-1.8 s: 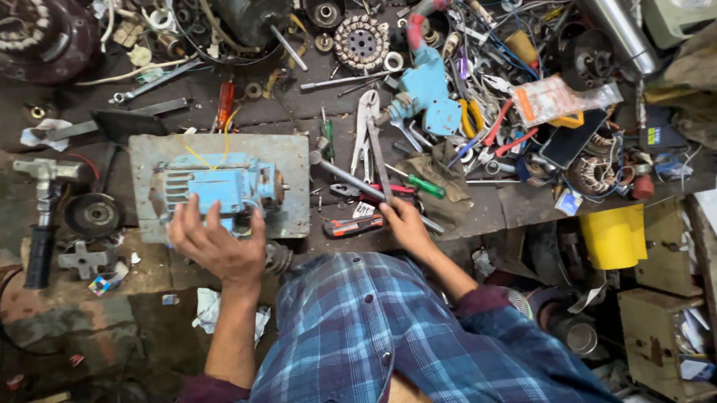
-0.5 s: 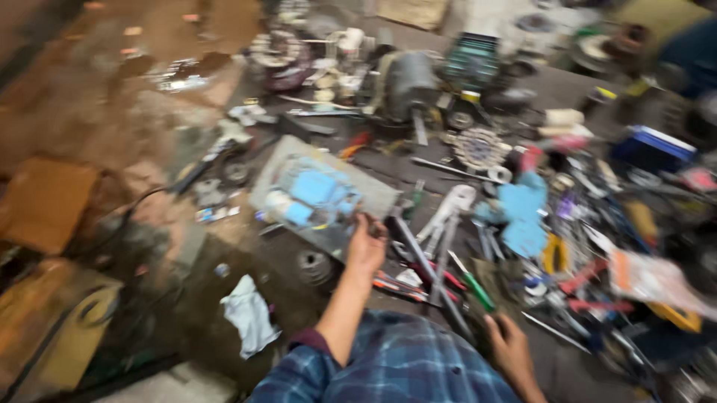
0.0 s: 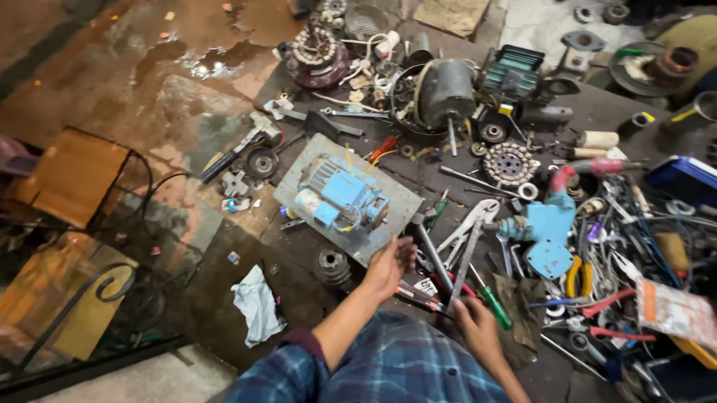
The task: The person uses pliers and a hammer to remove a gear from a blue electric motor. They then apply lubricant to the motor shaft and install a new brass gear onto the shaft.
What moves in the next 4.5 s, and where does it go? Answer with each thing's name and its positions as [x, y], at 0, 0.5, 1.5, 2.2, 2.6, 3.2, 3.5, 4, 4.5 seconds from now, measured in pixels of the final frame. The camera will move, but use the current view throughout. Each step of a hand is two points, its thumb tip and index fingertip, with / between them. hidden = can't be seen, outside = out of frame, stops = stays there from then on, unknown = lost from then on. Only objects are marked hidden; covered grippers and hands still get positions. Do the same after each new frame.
blue electric motor on grey base plate: [344, 195] [358, 202] [368, 206] [352, 195] stops
left hand: [393, 239]/[410, 241] [351, 257]/[362, 260] [340, 244]/[344, 240] [331, 209]/[330, 214] [333, 192]/[332, 191] [350, 231]/[348, 224] [359, 243]/[357, 239] [362, 241]/[360, 237] [330, 227]/[329, 228]
right hand: [459, 305]/[457, 312] [410, 228]/[400, 242] [416, 231]/[406, 239] [414, 261]/[416, 262] [406, 265]/[409, 267] [395, 225]/[398, 219] [409, 250]/[415, 239] [449, 321]/[456, 313] [481, 317]/[494, 314]

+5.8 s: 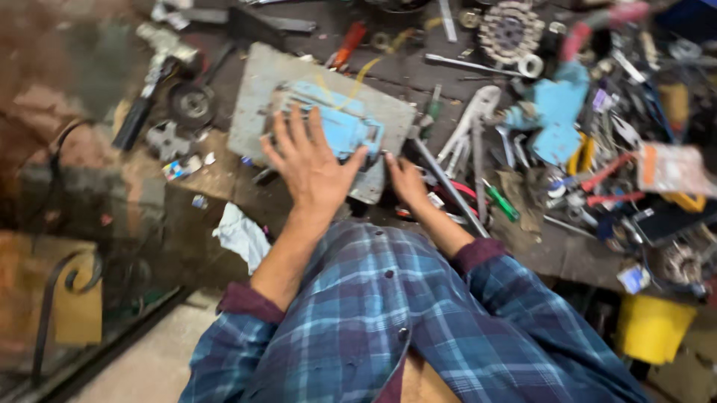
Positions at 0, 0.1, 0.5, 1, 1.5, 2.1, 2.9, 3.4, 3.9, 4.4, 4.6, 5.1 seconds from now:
small blue and white bottle with dark nozzle: [247, 161] [247, 161] [247, 161] [247, 161] [247, 161] [252, 183] [241, 217] [275, 259] [318, 249] [359, 220] [375, 211] [421, 196]
left hand: [366, 149]/[314, 105] [360, 153]/[309, 109] [245, 163]/[236, 161] [281, 163]/[273, 165] [281, 191]/[281, 196] [270, 185]/[251, 177] [258, 213]/[257, 208] [308, 234]/[319, 218] [343, 222]/[358, 211] [372, 204]/[372, 187] [382, 199]/[376, 180] [403, 191]/[396, 169]
right hand: [388, 154]/[389, 163] [390, 157]/[393, 165] [401, 162]/[398, 176] [403, 172]/[401, 183] [407, 180]/[408, 189] [410, 182]/[411, 189] [412, 187]/[408, 188] [345, 216]/[335, 198] [391, 211]/[379, 196] [420, 179]/[410, 170] [431, 171]/[422, 164] [450, 161]/[442, 156]

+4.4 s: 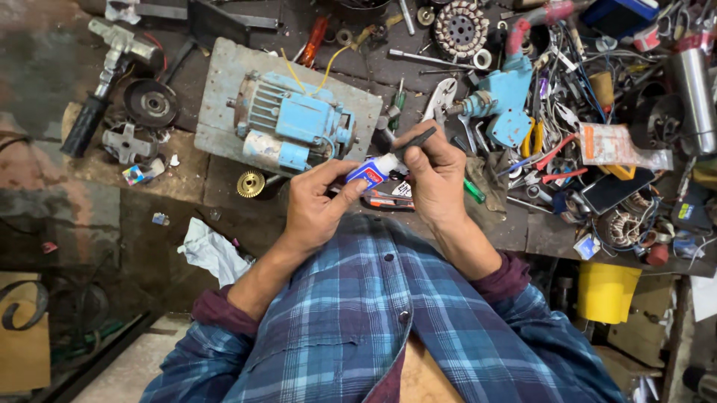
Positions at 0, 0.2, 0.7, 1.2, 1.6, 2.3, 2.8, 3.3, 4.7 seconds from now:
brass gear: [250, 184] [250, 184] [250, 184] [250, 184] [250, 184] [237, 182] [229, 181] [253, 182] [360, 157]
small blue and white bottle with dark nozzle: [372, 172] [384, 161] [415, 149] [467, 182] [494, 167] [541, 130] [549, 140] stops
left hand: [364, 182]/[362, 167] [375, 175]/[367, 157] [391, 169]/[385, 146] [415, 187]/[418, 179] [434, 178]/[433, 161] [283, 173]/[282, 166] [242, 196]/[214, 188] [263, 195]/[237, 183] [321, 131]/[283, 77]
right hand: [409, 152]/[397, 147] [418, 144]/[407, 141] [434, 135]/[424, 133] [466, 170]/[453, 165] [497, 155]/[484, 153] [520, 129]/[527, 134] [389, 178]/[393, 171] [377, 178]/[378, 168] [376, 150]/[360, 150]

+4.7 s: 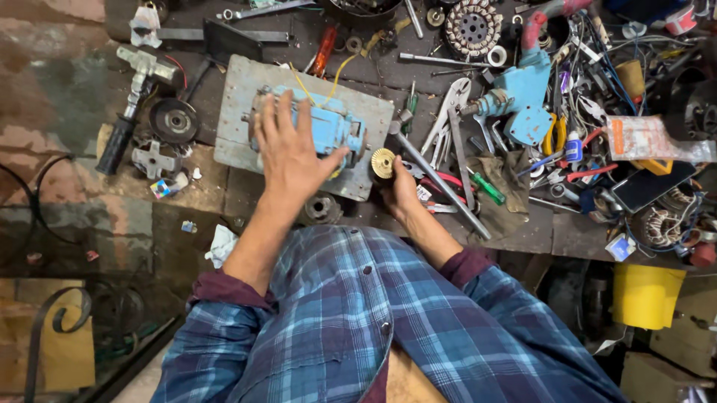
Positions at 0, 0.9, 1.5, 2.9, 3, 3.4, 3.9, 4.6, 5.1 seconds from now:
blue electric motor on grey base plate: [308, 129] [318, 132] [321, 140] [324, 144] [310, 135] [303, 119] [324, 122] [337, 145] [333, 133]
brass gear: [383, 163] [428, 165] hidden hidden hidden hidden hidden [444, 214] [516, 163]
left hand: [344, 149]/[306, 99] [356, 148]/[340, 102] [361, 153]/[338, 108] [309, 141]/[286, 97] [276, 129]/[251, 84] [236, 112]/[197, 51] [276, 118]/[260, 54] [279, 125]/[277, 75] [274, 123]/[273, 78]
right hand: [398, 157]/[382, 157] [440, 160]/[433, 155] [393, 158]/[386, 171] [396, 144]/[401, 164] [387, 136]/[399, 158] [391, 122]/[387, 134] [421, 134]/[410, 140] [428, 161]/[416, 160] [534, 113]/[501, 127]

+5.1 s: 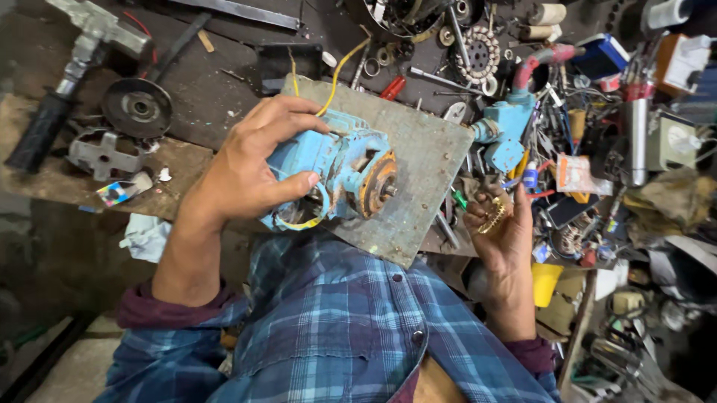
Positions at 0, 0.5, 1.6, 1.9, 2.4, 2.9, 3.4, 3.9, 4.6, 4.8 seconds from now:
blue electric motor on grey base plate: [342, 170] [336, 164] [324, 164] [324, 163] [324, 161] [320, 161] [317, 161] [316, 160] [290, 146] [275, 148]
brass gear: [491, 215] [452, 249] [442, 231] [403, 253] [376, 198] [366, 170] [361, 176] [363, 174] [338, 160] [321, 162]
left hand: [315, 181]/[319, 129] [306, 168]/[310, 116] [293, 162]/[297, 112] [291, 162]/[296, 111] [292, 162]/[295, 111] [285, 164]/[290, 111] [283, 165]/[288, 114] [279, 166]/[284, 116] [248, 155]/[251, 107] [230, 156]/[237, 107]
right hand: [523, 185]/[491, 187] [457, 270]/[465, 215] [470, 228]/[428, 198] [418, 291]/[394, 217] [359, 226]/[390, 168] [352, 204]/[384, 135] [351, 209]/[396, 146] [356, 209]/[400, 139] [337, 197]/[366, 123] [323, 197]/[337, 133]

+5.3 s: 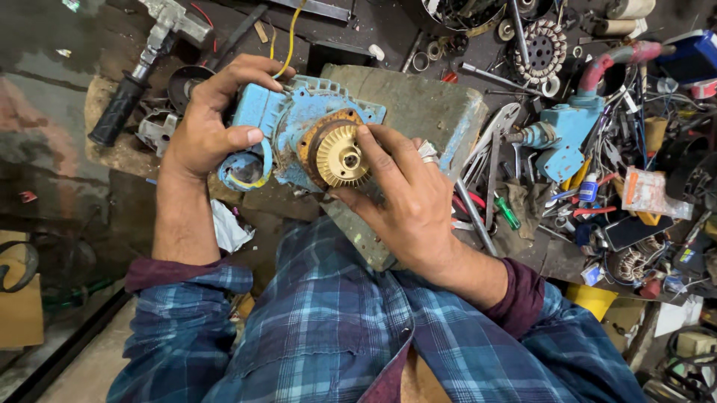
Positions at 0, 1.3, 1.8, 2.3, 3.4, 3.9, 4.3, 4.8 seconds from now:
blue electric motor on grey base plate: [307, 137] [304, 132] [304, 132] [302, 131] [312, 136] [322, 135] stops
brass gear: [345, 157] [338, 153] [339, 154] [337, 153] [476, 141] [467, 131] [461, 132] [460, 135]
left hand: [258, 139]/[274, 95] [257, 138]/[276, 92] [255, 137]/[274, 91] [252, 137]/[273, 91] [264, 141]/[279, 92] [319, 148]/[298, 113] [364, 160]/[360, 148] [361, 146]/[363, 116]
right hand: [340, 194]/[361, 128] [336, 188]/[349, 121] [336, 190]/[352, 127] [334, 190]/[356, 125] [455, 178]/[508, 137] [444, 167]/[498, 129] [438, 164]/[488, 128] [437, 166]/[488, 133]

